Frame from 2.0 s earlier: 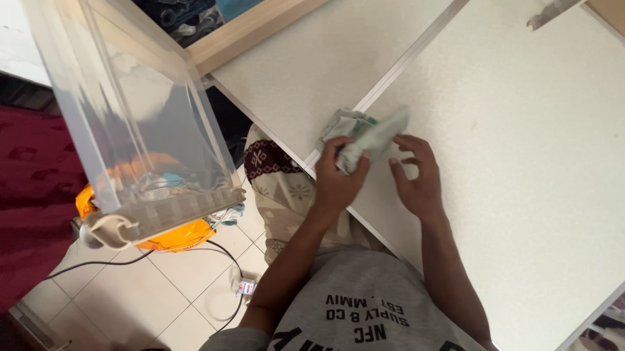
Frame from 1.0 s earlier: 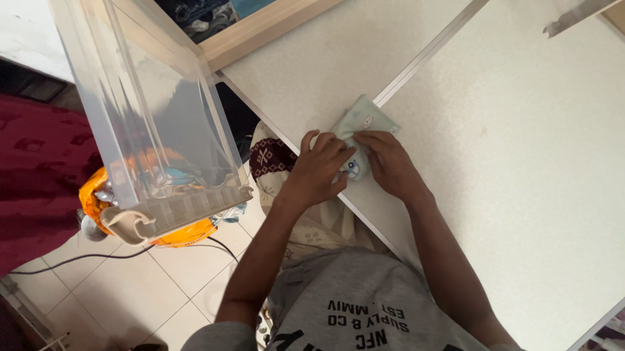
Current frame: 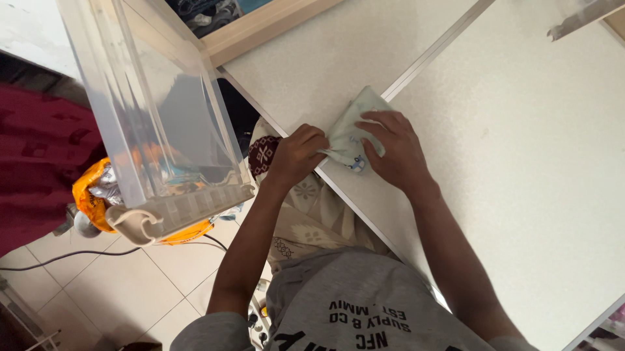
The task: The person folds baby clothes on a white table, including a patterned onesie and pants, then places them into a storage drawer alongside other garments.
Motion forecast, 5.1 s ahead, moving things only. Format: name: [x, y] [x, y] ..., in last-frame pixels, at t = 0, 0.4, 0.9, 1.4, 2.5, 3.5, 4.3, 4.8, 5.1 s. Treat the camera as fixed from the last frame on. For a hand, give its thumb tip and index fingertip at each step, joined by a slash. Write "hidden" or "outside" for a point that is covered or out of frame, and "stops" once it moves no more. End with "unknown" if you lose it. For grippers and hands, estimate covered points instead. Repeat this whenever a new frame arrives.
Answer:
mint green patterned baby pants: [355, 129] [343, 140] [346, 138] [348, 132] [355, 140] [369, 161] [391, 139] [365, 143] [372, 154]
left hand: [327, 154]/[327, 144] [320, 144]/[311, 145] [319, 131]/[317, 129] [322, 126]/[322, 118] [345, 117]/[339, 114] [359, 153]/[349, 139] [359, 151]/[346, 131] [370, 165]/[361, 143] [364, 179]/[364, 147]
right hand: [365, 141]/[358, 125] [345, 123]/[336, 117] [357, 122]/[350, 110] [362, 114]/[357, 104] [374, 128]/[375, 118] [381, 156]/[390, 143] [388, 153]/[418, 129] [377, 176]/[375, 146] [383, 162]/[396, 141]

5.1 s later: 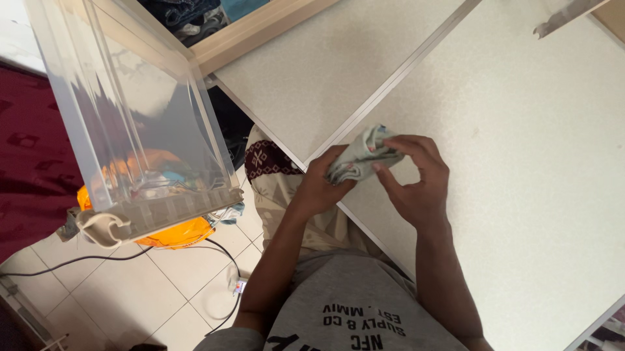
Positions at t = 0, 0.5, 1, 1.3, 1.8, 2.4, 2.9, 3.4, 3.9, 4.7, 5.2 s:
mint green patterned baby pants: [363, 156] [366, 163] [369, 141] [370, 115] [382, 45] outside outside hidden hidden outside outside
left hand: [357, 181]/[357, 150] [359, 185]/[363, 155] [361, 158]/[360, 135] [360, 122]/[355, 109] [371, 61]/[355, 39] outside outside unknown
right hand: [374, 165]/[385, 143] [376, 163]/[382, 163] [402, 139]/[414, 107] [386, 135]/[389, 112] [408, 54]/[412, 32] outside outside outside outside outside outside

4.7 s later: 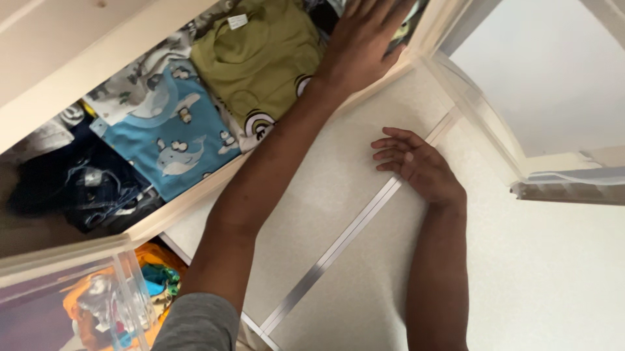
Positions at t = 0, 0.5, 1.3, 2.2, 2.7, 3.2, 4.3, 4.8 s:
mint green patterned baby pants: [406, 20] outside stops
left hand: [403, 42]/outside [319, 120]/[305, 97] [143, 115]/[108, 101] [143, 106]/[139, 103] [144, 86]/[128, 77] [144, 93]/[130, 90] [135, 109]/[102, 114] [147, 104]/[99, 92]
right hand: [405, 155]/[385, 131] [411, 156]/[390, 134] [196, 112]/[182, 102] unknown

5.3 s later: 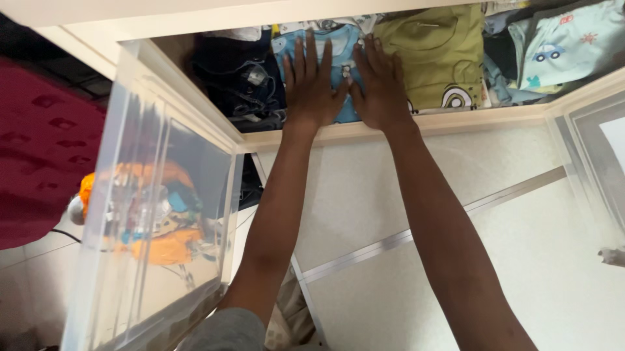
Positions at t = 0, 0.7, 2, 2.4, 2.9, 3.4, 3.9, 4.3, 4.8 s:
left hand: [350, 77]/[327, 39] [341, 105]/[321, 70] [336, 103]/[318, 70] [335, 103]/[318, 71] [331, 103]/[317, 76] [323, 119]/[319, 108] [331, 131]/[328, 121] [395, 107]/[384, 114] [389, 108]/[386, 103]
right hand: [352, 82]/[357, 47] [347, 88]/[354, 57] [348, 85]/[354, 55] [348, 85]/[353, 56] [362, 81]/[359, 59] [330, 120]/[327, 92] [402, 117]/[401, 105] [489, 93]/[491, 81] [485, 94]/[491, 89]

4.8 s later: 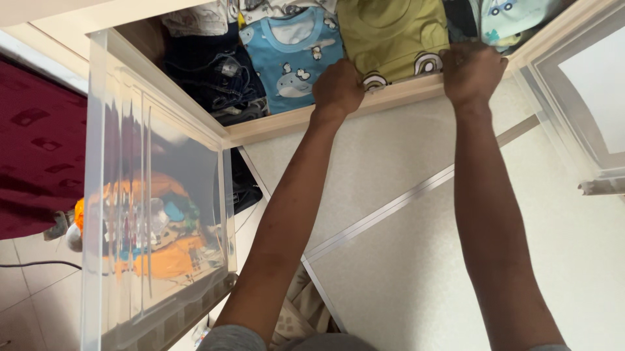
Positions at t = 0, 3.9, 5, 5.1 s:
left hand: [358, 85]/[354, 82] [378, 72]/[367, 33] stops
right hand: [445, 56]/[450, 50] [462, 52]/[471, 60] unknown

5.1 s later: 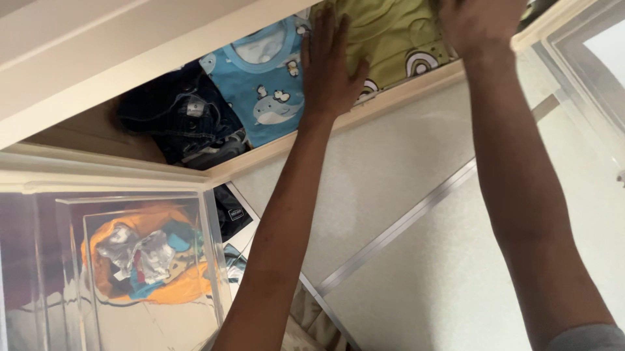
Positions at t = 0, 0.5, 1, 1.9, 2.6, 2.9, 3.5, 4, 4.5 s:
left hand: [365, 60]/[342, 16] [366, 49]/[330, 1] [365, 51]/[335, 2] [366, 51]/[338, 6] [364, 95]/[352, 65] [341, 139]/[328, 106] [274, 196]/[260, 181] [274, 198]/[257, 182] [270, 198]/[262, 190]

